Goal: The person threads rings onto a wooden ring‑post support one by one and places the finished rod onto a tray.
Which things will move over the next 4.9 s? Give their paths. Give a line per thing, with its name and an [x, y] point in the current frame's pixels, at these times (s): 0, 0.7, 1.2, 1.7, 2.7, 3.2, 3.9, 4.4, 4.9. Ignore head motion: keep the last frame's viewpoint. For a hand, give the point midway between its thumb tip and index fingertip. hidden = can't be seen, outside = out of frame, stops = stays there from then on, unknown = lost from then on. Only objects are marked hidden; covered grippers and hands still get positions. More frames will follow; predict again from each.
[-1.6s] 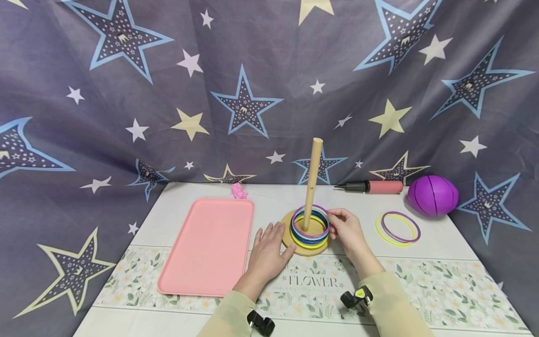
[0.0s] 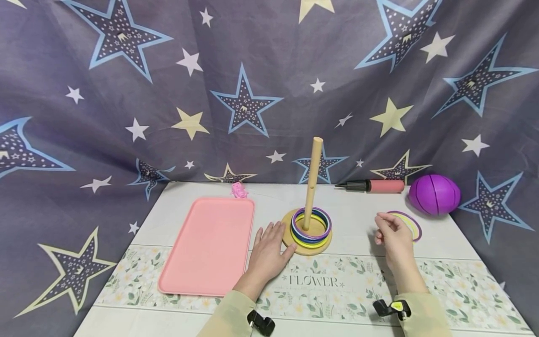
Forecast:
right hand: [369, 215] [404, 221] [414, 226] [416, 225] [413, 229] stops

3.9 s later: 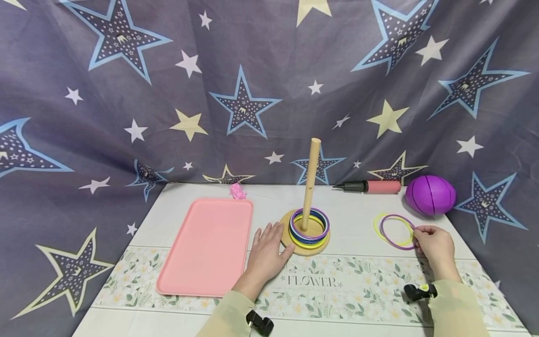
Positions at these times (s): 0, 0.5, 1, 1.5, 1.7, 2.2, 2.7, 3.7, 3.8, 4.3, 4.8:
purple plastic ring: [399, 231] [401, 230] [399, 232] [402, 232] [400, 231] [394, 223] [387, 209] [355, 181] [350, 180] [333, 167] [320, 156]
right hand: [410, 232] [411, 230] [411, 229] [413, 230] [411, 229] [406, 218] [400, 202] [369, 171] [365, 169] [348, 155] [336, 147]

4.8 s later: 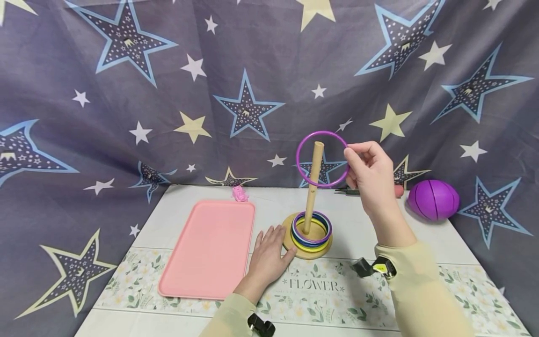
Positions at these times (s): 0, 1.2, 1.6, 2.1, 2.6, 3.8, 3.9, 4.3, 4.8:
purple plastic ring: [323, 159] [318, 180] [318, 190] [317, 200] [314, 212] [313, 223] stops
right hand: [340, 150] [331, 174] [330, 183] [328, 194] [325, 205] [323, 215] stops

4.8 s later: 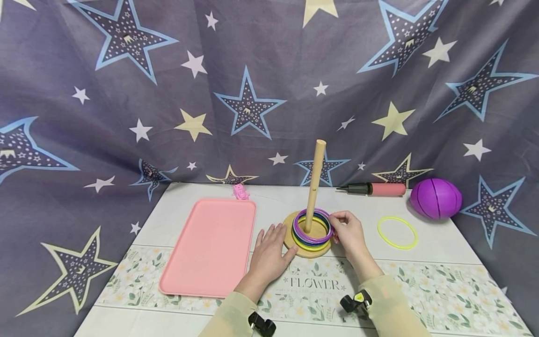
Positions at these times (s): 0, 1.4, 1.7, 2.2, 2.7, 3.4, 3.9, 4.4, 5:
right hand: [325, 216] [373, 216] [392, 220] [410, 228] [414, 232] [412, 233] [410, 234] stops

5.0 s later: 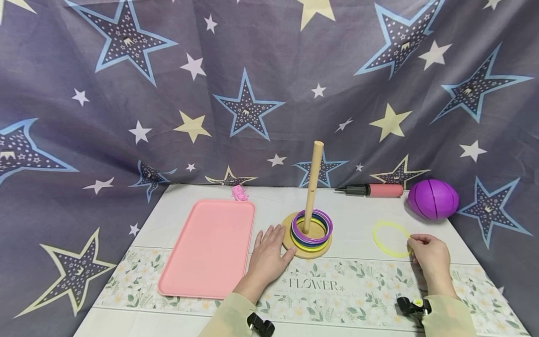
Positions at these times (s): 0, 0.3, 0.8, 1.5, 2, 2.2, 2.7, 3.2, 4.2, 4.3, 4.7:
yellow plastic ring: [392, 239] [392, 242] [393, 242] [393, 232] [385, 207] [379, 198] [363, 181] [349, 165] [324, 169] [324, 172] [321, 184]
right hand: [405, 238] [404, 239] [404, 238] [401, 225] [394, 198] [388, 188] [371, 170] [358, 153] [334, 157] [333, 160] [328, 173]

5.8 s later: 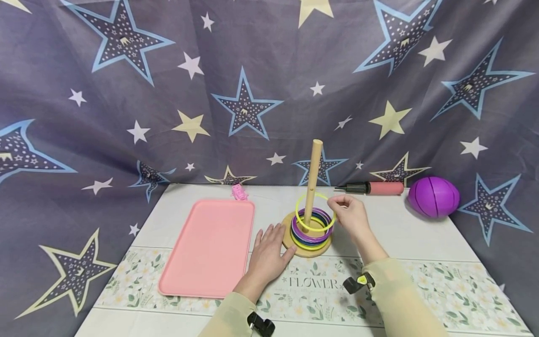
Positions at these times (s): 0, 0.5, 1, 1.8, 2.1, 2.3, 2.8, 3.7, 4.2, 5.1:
purple plastic ring: [312, 223] [312, 223] [312, 223] [312, 223] [312, 223] [312, 223] [312, 223] [307, 226] [282, 224] [236, 230]
yellow plastic ring: [316, 212] [315, 220] [313, 224] [313, 223] [313, 223] [313, 223] [313, 223] [310, 224] [284, 221] [238, 226]
wooden ring post with stacked rings: [309, 206] [309, 206] [309, 206] [309, 206] [309, 206] [309, 206] [309, 205] [304, 205] [278, 199] [228, 204]
right hand: [323, 201] [321, 207] [321, 210] [309, 202] [306, 203] [304, 202] [300, 203] [295, 203] [269, 198] [219, 202]

